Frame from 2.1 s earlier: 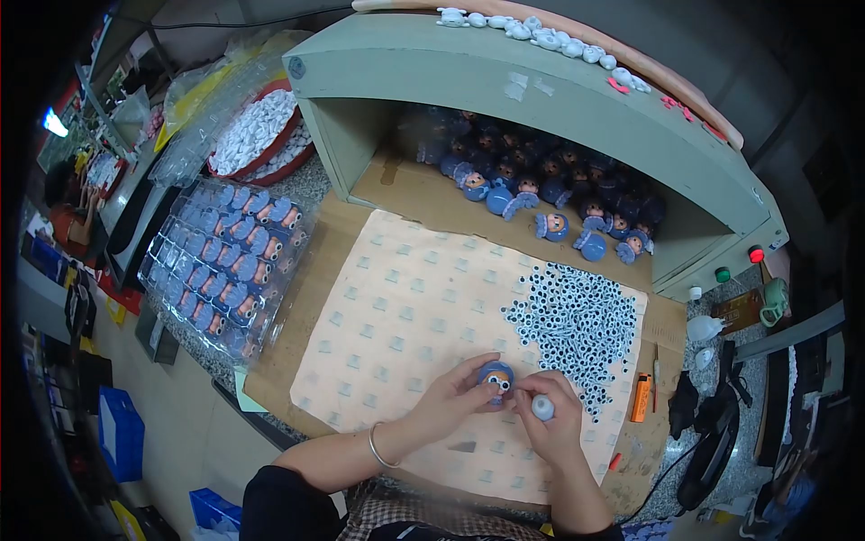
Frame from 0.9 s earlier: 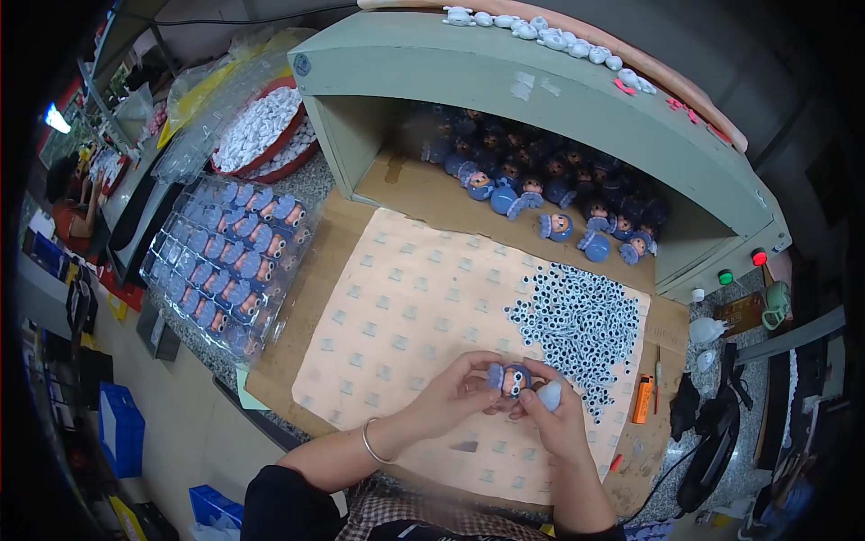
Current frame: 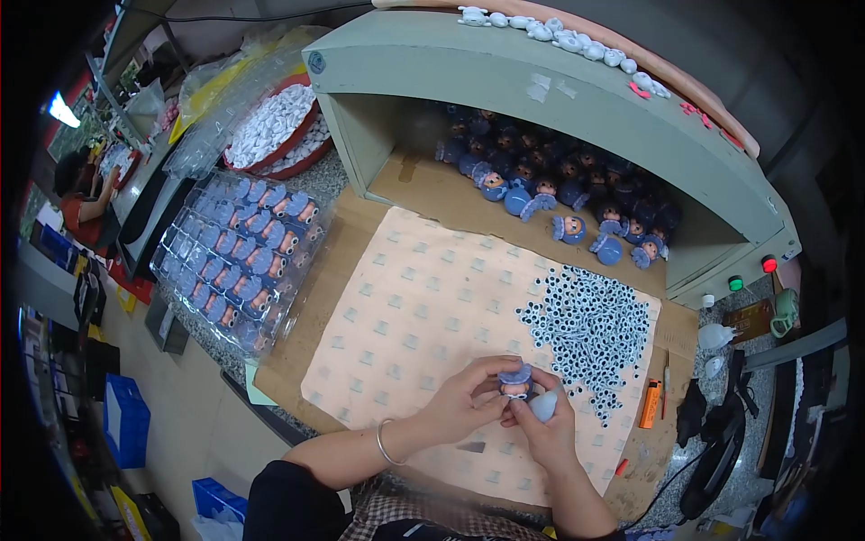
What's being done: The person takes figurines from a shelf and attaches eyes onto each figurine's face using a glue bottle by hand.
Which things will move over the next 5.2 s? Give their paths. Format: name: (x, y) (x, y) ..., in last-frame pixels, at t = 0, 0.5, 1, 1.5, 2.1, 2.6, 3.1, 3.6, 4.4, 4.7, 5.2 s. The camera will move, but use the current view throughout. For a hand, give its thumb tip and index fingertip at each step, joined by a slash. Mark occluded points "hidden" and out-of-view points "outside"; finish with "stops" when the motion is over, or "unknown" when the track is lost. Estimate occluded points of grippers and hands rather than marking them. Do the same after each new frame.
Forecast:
blue-haired doll figurine: (514, 384) (511, 384) (509, 378) (512, 389) (508, 381) (405, 309) (222, 177) hidden hidden hidden hidden
blue-haired doll figurine: (449, 150) (449, 150) (449, 150) (449, 150) (449, 150) (449, 150) (449, 150) (449, 150) (454, 163) (457, 169) (509, 389)
small translucent glue bottle: (543, 404) (545, 402) (541, 398) (554, 402) (568, 378) (568, 378) (571, 373) (566, 376) (577, 368) (572, 373) (585, 376)
left hand: (503, 402)/(519, 367) (502, 401)/(516, 369) (501, 397)/(506, 360) (512, 411)/(520, 364) (508, 404)/(517, 361) (410, 334)/(403, 282) (228, 182)/(213, 171) (233, 190)/(234, 180) (449, 159)/(454, 130) (460, 164)/(460, 164) (519, 416)/(526, 371)
right hand: (515, 402)/(526, 373) (517, 402)/(523, 373) (516, 393)/(523, 366) (530, 394)/(532, 378) (554, 377)/(560, 358) (549, 374)/(556, 356) (558, 369)/(557, 356) (551, 372)/(555, 356) (557, 371)/(560, 355) (555, 373)/(565, 351) (579, 385)/(591, 363)

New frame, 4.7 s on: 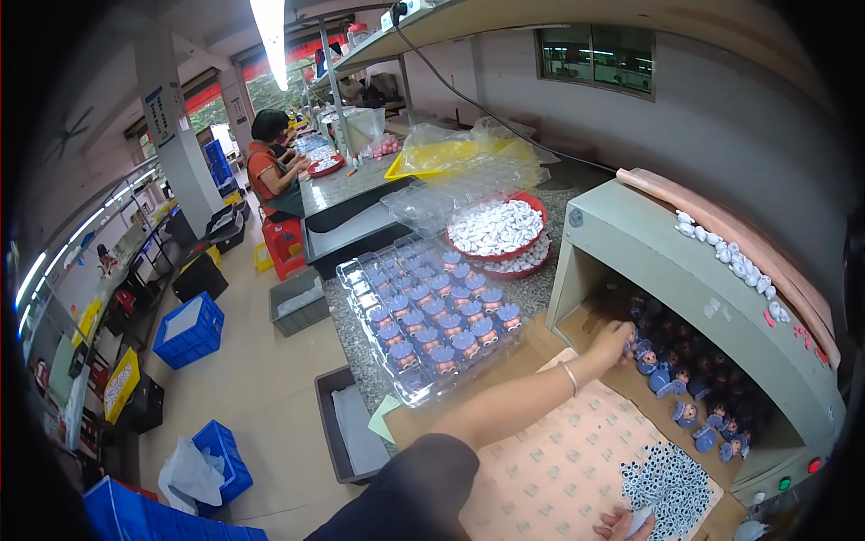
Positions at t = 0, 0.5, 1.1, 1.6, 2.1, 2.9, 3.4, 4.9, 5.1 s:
blue-haired doll figurine: (630, 339) (589, 515) stops
small translucent glue bottle: (638, 521) (645, 527) outside outside outside outside outside stops
left hand: (634, 337)/(632, 336) (586, 537)/(607, 508) (586, 531)/(604, 496) stops
right hand: (627, 515)/(641, 504) (638, 531)/(654, 519) outside outside/(631, 537) outside/(630, 534) outside/(633, 540) (628, 540)/(638, 540) stops

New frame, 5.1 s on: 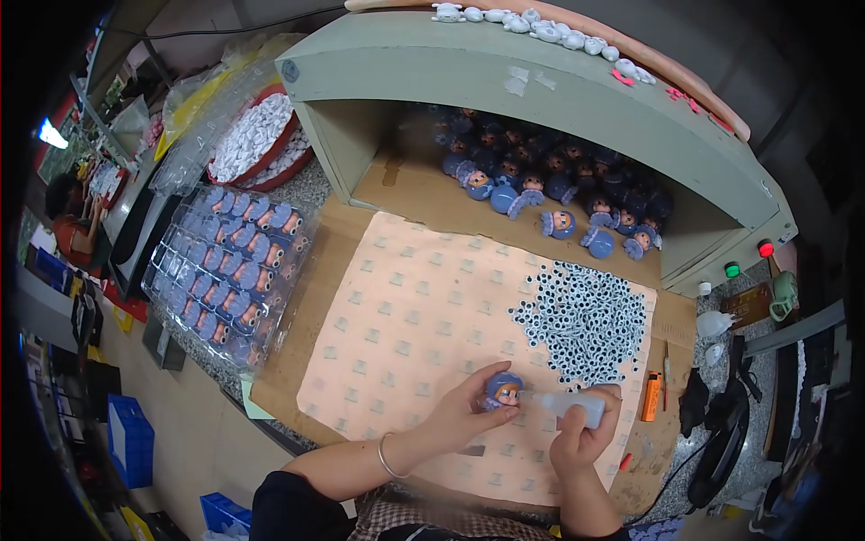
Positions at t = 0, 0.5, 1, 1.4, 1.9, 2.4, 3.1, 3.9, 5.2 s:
small translucent glue bottle: (577, 408) (590, 355) (511, 305) (590, 393) (572, 400) (560, 396) (553, 398) (551, 396) (560, 400)
white-rimmed toy eye piece: hidden hidden hidden (556, 384) (533, 399) (520, 404) (507, 401) (506, 402) (513, 403)
right hand: (566, 407)/(582, 393) (564, 356)/(568, 344) (515, 308)/(521, 301) (559, 390)/(562, 379) (543, 404)/(545, 396) (532, 406)/(538, 397) (522, 407)/(532, 398) (520, 404)/(533, 393) (534, 396)/(534, 375)

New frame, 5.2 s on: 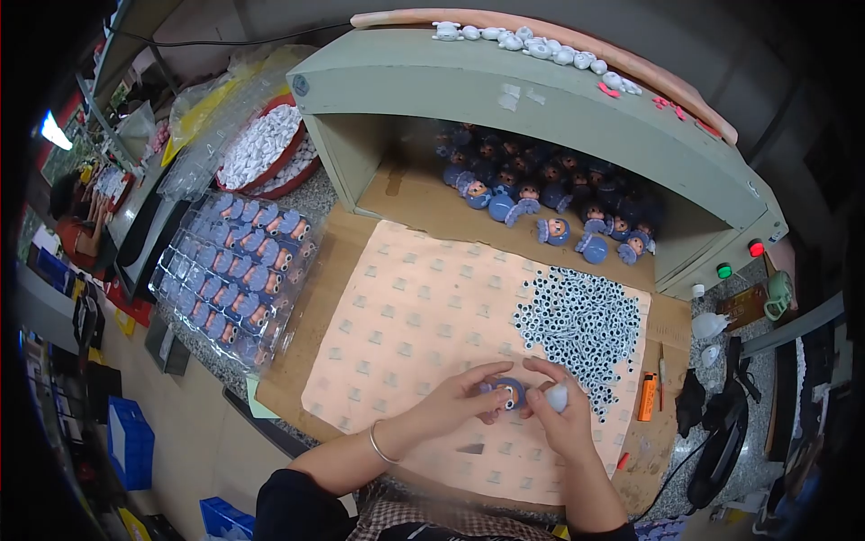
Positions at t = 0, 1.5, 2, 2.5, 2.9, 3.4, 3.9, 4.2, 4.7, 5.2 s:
blue-haired doll figurine: (504, 394) (504, 384) (501, 385) (485, 376) (336, 289) (368, 309) stops
blue-haired doll figurine: (474, 191) (474, 191) (474, 191) (474, 191) (474, 191) (474, 191) (477, 191) (469, 192) (489, 393) (501, 388)
small translucent glue bottle: (556, 396) (537, 398) (532, 396) (542, 393) (533, 387) (532, 381) (539, 380) (551, 381) (569, 383) (578, 399)
white-rimmed toy eye piece: (510, 400) (509, 396) (502, 390) (495, 383) (328, 286) hidden hidden hidden hidden hidden
left hand: (503, 395)/(506, 370) (495, 402)/(501, 362) (492, 403)/(498, 366) (485, 394)/(489, 348) (386, 331)/(374, 283) (478, 209)/(475, 177) (484, 213)/(480, 185) (479, 210)/(466, 182) (510, 412)/(513, 373) (507, 405)/(508, 364)
right hand: (530, 393)/(529, 373) (513, 396)/(519, 372) (509, 395)/(514, 374) (519, 390)/(526, 366) (515, 391)/(522, 369) (519, 386)/(526, 357) (524, 384)/(529, 359) (537, 383)/(551, 353) (556, 388)/(575, 359) (572, 404)/(581, 389)

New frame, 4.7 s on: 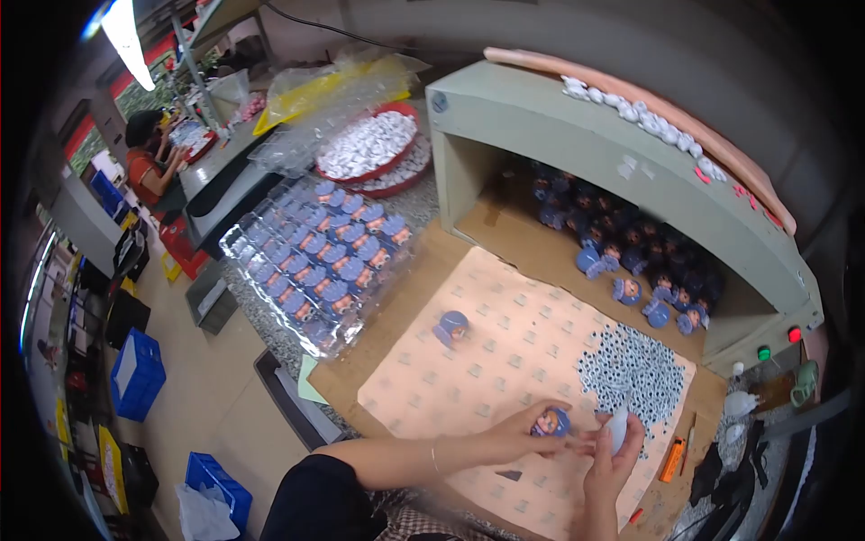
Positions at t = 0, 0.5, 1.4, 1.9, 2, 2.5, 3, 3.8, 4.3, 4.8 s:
small translucent glue bottle: (616, 429) (626, 441) (606, 450) (604, 449) (603, 449) (612, 451) stops
right hand: (605, 431)/(626, 408) (620, 445)/(630, 433) (597, 451)/(612, 440) (596, 447)/(608, 439) (592, 448)/(610, 437) (602, 450)/(620, 439) (597, 447)/(615, 437) stops

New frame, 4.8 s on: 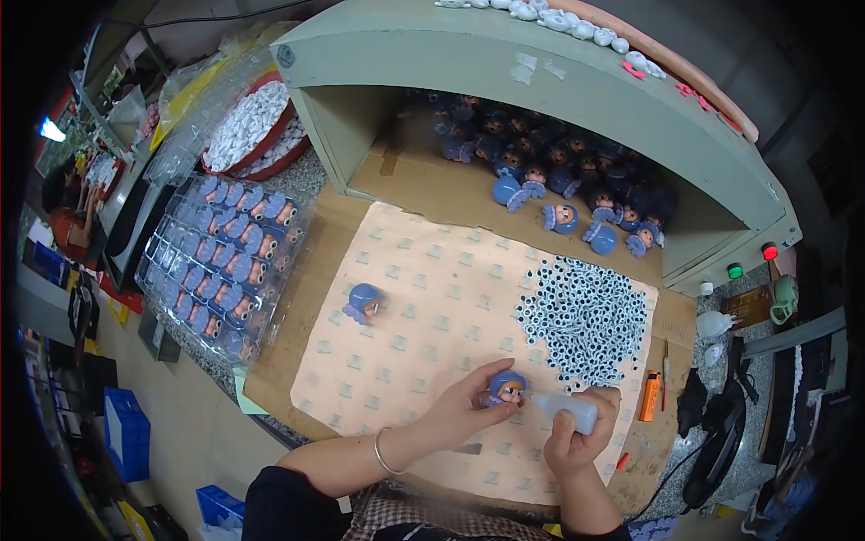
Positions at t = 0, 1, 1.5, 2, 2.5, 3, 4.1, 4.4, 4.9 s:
small translucent glue bottle: (570, 411) (561, 345) (601, 386) (577, 398) (565, 394) (560, 395) (551, 401) (551, 397) (552, 419)
white-rimmed toy eye piece: hidden hidden (555, 383) (537, 397) (524, 401) (519, 403) (506, 399) (506, 398) (509, 389)
left hand: (512, 409)/(512, 362) (515, 412)/(513, 367) (510, 413)/(511, 368) (512, 416)/(511, 366) (513, 417)/(512, 366) (513, 418)/(514, 365) (507, 408)/(518, 366) (505, 408)/(516, 366) (506, 392)/(510, 359)
right hand: (555, 410)/(578, 395) (548, 344)/(551, 337) (563, 377)/(563, 368) (548, 401)/(546, 392) (537, 406)/(539, 395) (532, 405)/(539, 392) (519, 407)/(532, 395) (520, 403)/(533, 392) (530, 399)/(536, 391)

